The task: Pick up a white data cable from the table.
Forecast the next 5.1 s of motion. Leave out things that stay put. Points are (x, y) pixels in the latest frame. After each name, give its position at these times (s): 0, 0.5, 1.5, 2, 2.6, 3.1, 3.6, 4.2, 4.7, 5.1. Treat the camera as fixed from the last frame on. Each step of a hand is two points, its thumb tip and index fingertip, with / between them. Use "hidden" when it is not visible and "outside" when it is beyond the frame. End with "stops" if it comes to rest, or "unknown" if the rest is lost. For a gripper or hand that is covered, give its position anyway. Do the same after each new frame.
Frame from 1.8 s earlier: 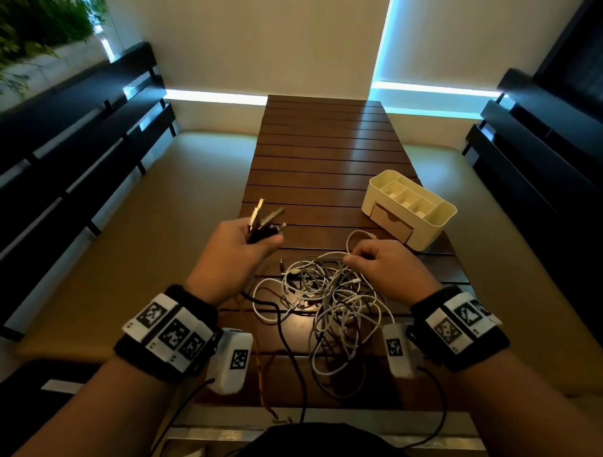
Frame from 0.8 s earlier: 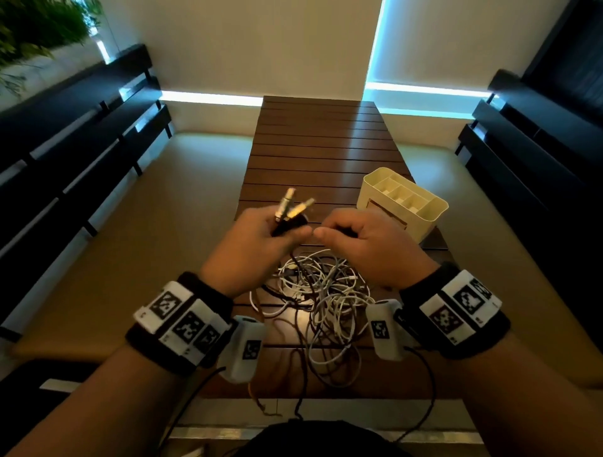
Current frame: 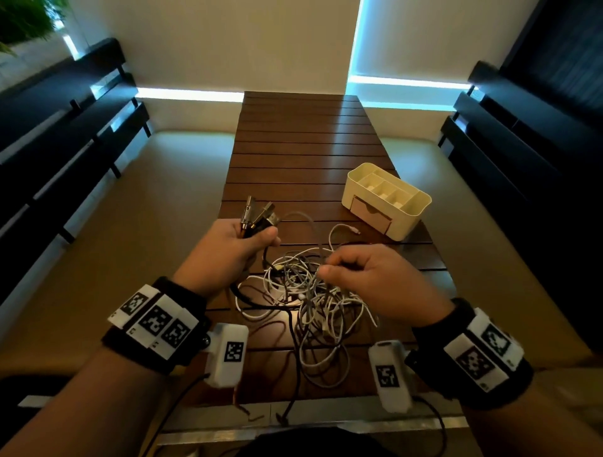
bunch of USB data cables: (254, 226) (246, 215) (252, 234) (240, 243) (236, 242) (246, 239) (238, 240) (231, 237) (230, 234) (227, 233)
tangle of white and black cables: (316, 300) (316, 300) (307, 289) (298, 294) (298, 294) (298, 294) (298, 294) (309, 274) (312, 271) (299, 265)
black data cable: hidden hidden (352, 271) (352, 271) (348, 281) (358, 235) (351, 248) hidden hidden hidden
left hand: (272, 229)/(276, 245) (267, 216)/(274, 226) (253, 231)/(273, 237) (242, 240)/(257, 250) (241, 242)/(254, 252) (251, 239)/(264, 250) (243, 240)/(256, 249) (235, 236)/(246, 245) (234, 234)/(246, 242) (232, 233)/(243, 240)
right hand: (319, 269)/(317, 279) (308, 319)/(314, 306) (301, 286)/(299, 281) (336, 295)/(332, 296) (352, 296)/(355, 292) (362, 239)/(356, 234) (307, 276)/(313, 251) (341, 263)/(345, 264) (345, 295)/(337, 280) (308, 268)/(302, 270)

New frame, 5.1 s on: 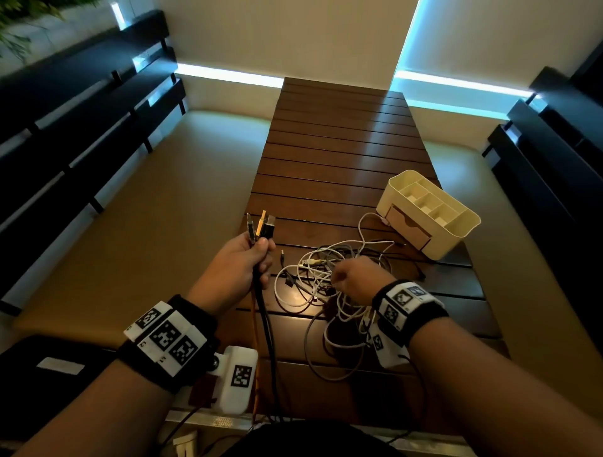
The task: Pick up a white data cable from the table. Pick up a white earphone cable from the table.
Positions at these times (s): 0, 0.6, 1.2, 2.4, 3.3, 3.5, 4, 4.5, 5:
bunch of USB data cables: (260, 237) (261, 246) (275, 244) (330, 259) (307, 203) (295, 203) (290, 208) (200, 173) (269, 199)
tangle of white and black cables: (332, 280) (332, 278) (369, 264) (357, 328) stops
white data cable: hidden (327, 276) (372, 211) (345, 268) (335, 266) (324, 260) (313, 295) (283, 277) (296, 294)
left hand: (265, 238)/(276, 248) (268, 247)/(278, 257) (280, 244)/(291, 254) (344, 266)/(350, 263) (319, 213)/(334, 226) (307, 205)/(322, 226) (299, 209)/(315, 231) (203, 160)/(224, 191) (295, 196)/(276, 224)
right hand: (337, 281)/(330, 282) (336, 288)/(328, 277) (378, 199)/(375, 187) (344, 269)/(352, 267) (359, 324)/(356, 319) (363, 284)/(363, 284) (340, 297)/(321, 270) (352, 278)/(355, 294) (301, 298)/(296, 294)

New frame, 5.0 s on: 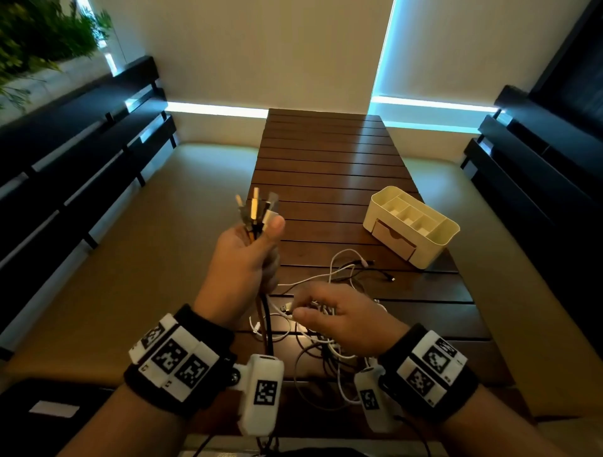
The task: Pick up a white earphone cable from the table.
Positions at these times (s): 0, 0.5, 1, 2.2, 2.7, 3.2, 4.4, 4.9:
bunch of USB data cables: (257, 221) (287, 256) (263, 269) (291, 264) (270, 239) (309, 263) (254, 265) (245, 258)
white data cable: (287, 306) (309, 290) (308, 279) (326, 279) (317, 247) (326, 276) (310, 300) (317, 350)
left hand: (280, 217)/(265, 243) (314, 266)/(302, 276) (277, 283)/(273, 291) (310, 274)/(314, 277) (288, 248)/(290, 261) (328, 272)/(330, 283) (273, 278)/(271, 292) (258, 261)/(266, 272)
right hand: (293, 310)/(288, 308) (313, 273)/(311, 282) (343, 269)/(341, 277) (342, 272)/(339, 280) (354, 261)/(348, 271) (330, 268)/(326, 277) (350, 322)/(351, 338) (332, 376)/(339, 396)

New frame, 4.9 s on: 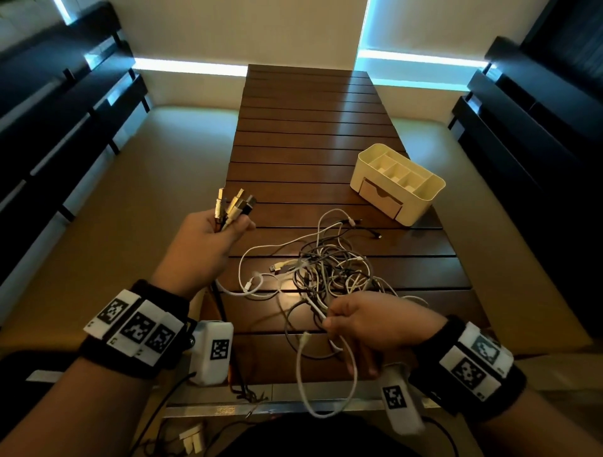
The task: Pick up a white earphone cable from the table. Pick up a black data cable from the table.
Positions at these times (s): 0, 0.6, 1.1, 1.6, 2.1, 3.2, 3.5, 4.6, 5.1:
bunch of USB data cables: (229, 214) (222, 207) (226, 209) (240, 224) (254, 238) (239, 242) (240, 232) (283, 222) (243, 199)
white data cable: (306, 300) (292, 311) (276, 298) (269, 296) (269, 324) (265, 318) (266, 308) (298, 310) (294, 297)
cream-white data cable: hidden hidden hidden hidden hidden (292, 260) (306, 230) (302, 252) (302, 274)
left hand: (243, 216)/(252, 227) (233, 207)/(247, 222) (240, 209)/(254, 227) (241, 206)/(258, 230) (260, 237)/(269, 255) (229, 231)/(252, 255) (239, 229)/(255, 245) (300, 223)/(307, 234) (254, 191)/(264, 221)
right hand: (322, 323)/(329, 340) (317, 315)/(347, 320) (291, 295)/(292, 294) (285, 292)/(283, 269) (290, 262)/(279, 250) (293, 265)/(289, 265) (306, 230)/(304, 231) (306, 257)/(295, 241) (318, 283)/(323, 296)

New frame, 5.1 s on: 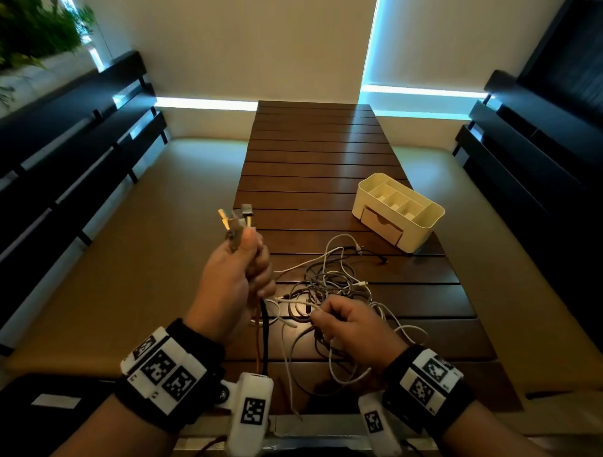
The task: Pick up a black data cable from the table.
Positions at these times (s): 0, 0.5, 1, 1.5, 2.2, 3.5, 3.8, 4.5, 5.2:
bunch of USB data cables: (238, 231) (295, 283) (257, 269) (273, 280) (261, 248) (247, 229) (266, 268) (271, 256) (270, 262)
white data cable: (284, 325) (286, 360) (264, 356) (270, 352) (276, 350) (279, 337) (268, 346) (265, 345) (256, 338)
cream-white data cable: (294, 302) (310, 298) (298, 287) (300, 287) (297, 271) (292, 249) (303, 256) (300, 277) (295, 293)
left hand: (248, 224)/(257, 251) (312, 299)/(306, 307) (284, 285)/(275, 289) (290, 296)/(275, 302) (281, 260)/(278, 279) (268, 240)/(271, 256) (281, 275)/(270, 292) (282, 264)/(276, 286) (274, 267)/(265, 285)
right hand: (312, 311)/(317, 324) (303, 303)/(311, 299) (318, 294)/(317, 301) (312, 286)/(312, 291) (316, 282)/(316, 295) (312, 279)/(309, 301) (317, 265)/(315, 281) (303, 292)/(308, 300) (310, 287)/(307, 291)

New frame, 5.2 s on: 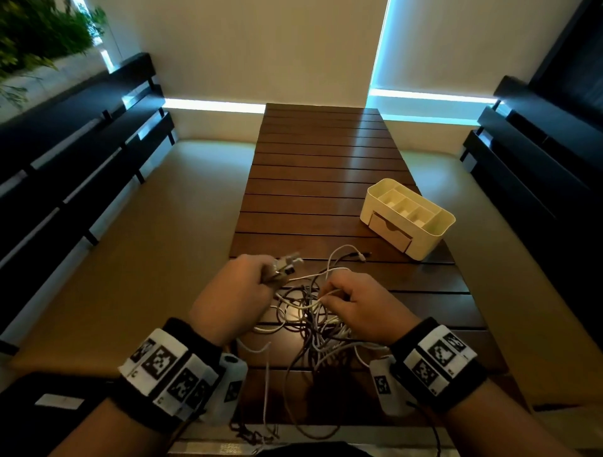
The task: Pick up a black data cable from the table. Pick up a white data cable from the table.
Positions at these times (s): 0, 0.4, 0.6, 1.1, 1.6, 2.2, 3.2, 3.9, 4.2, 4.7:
bunch of USB data cables: (281, 269) (290, 260) (266, 254) (305, 279) (265, 238) (255, 251) (305, 249) (255, 246) (253, 247) (272, 289)
white data cable: (267, 349) (278, 352) (280, 342) (279, 358) (287, 355) (267, 343) (290, 348) (277, 345) (270, 342) (283, 380)
cream-white data cable: (306, 302) (313, 271) (306, 268) (316, 286) (306, 257) (297, 262) (324, 260) (308, 271) (304, 283) (309, 325)
left hand: (285, 275)/(276, 293) (299, 269)/(290, 287) (279, 258)/(281, 275) (313, 285)/(295, 303) (281, 244)/(288, 263) (274, 260)/(270, 266) (318, 257)/(307, 273) (269, 251)/(269, 264) (269, 252)/(266, 269) (286, 297)/(281, 312)
right hand: (321, 296)/(318, 300) (319, 278)/(318, 288) (323, 288)/(324, 303) (315, 283)/(309, 293) (326, 294)/(328, 296) (326, 279)/(327, 287) (319, 254)/(319, 257) (345, 262)/(347, 264) (338, 317)/(334, 307) (326, 360)/(322, 359)

